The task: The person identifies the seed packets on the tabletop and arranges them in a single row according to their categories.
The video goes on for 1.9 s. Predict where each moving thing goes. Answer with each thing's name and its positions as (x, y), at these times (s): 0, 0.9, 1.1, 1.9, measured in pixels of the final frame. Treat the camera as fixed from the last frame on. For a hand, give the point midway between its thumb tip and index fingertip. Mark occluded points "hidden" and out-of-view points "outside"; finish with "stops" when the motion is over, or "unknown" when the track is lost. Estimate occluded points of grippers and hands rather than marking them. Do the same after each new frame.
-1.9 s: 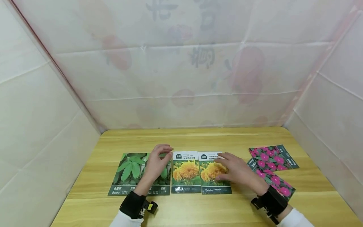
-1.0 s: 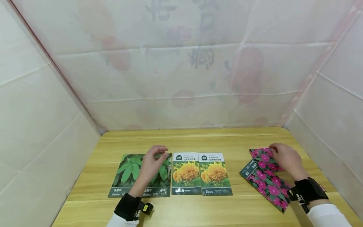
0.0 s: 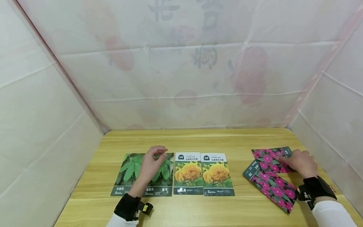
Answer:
pink flower seed packet: (277, 160) (270, 154) (267, 151) (237, 154)
left hand: (163, 154) (162, 153) (162, 154) (174, 156)
right hand: (286, 162) (291, 145) (287, 141) (251, 137)

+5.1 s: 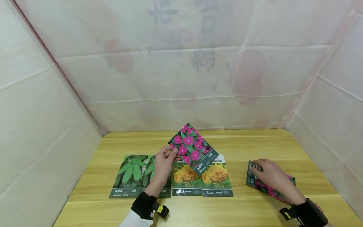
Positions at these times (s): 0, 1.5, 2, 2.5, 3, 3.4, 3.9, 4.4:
pink flower seed packet: (193, 148) (198, 160) (202, 164) (204, 166) (204, 167) (207, 167) (224, 164) (242, 165)
pink flower seed packet: (271, 182) (272, 161) stops
left hand: (174, 151) (178, 154) (183, 155) (185, 156) (186, 157) (186, 157) (180, 156) (176, 154)
right hand: (250, 168) (245, 151) (222, 155) (215, 156) (215, 156) (218, 156) (235, 154) (253, 156)

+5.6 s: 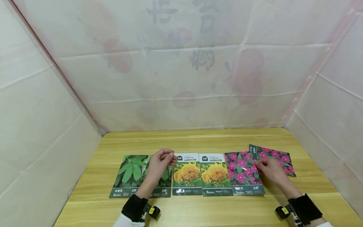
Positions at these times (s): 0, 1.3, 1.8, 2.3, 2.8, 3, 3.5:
pink flower seed packet: (272, 160) (272, 160) (273, 160) (274, 157) (272, 149) (272, 145) (255, 141)
left hand: (171, 154) (162, 155) (160, 156) (160, 156) (161, 156) stops
right hand: (255, 167) (275, 153) (275, 155) (283, 152) (289, 143) (289, 138) (272, 134)

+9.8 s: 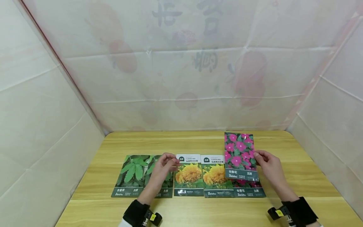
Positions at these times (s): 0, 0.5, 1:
pink flower seed packet: (240, 156) (260, 161) (272, 170)
left hand: (172, 160) (166, 159) (164, 159)
right hand: (254, 154) (274, 158) (286, 164)

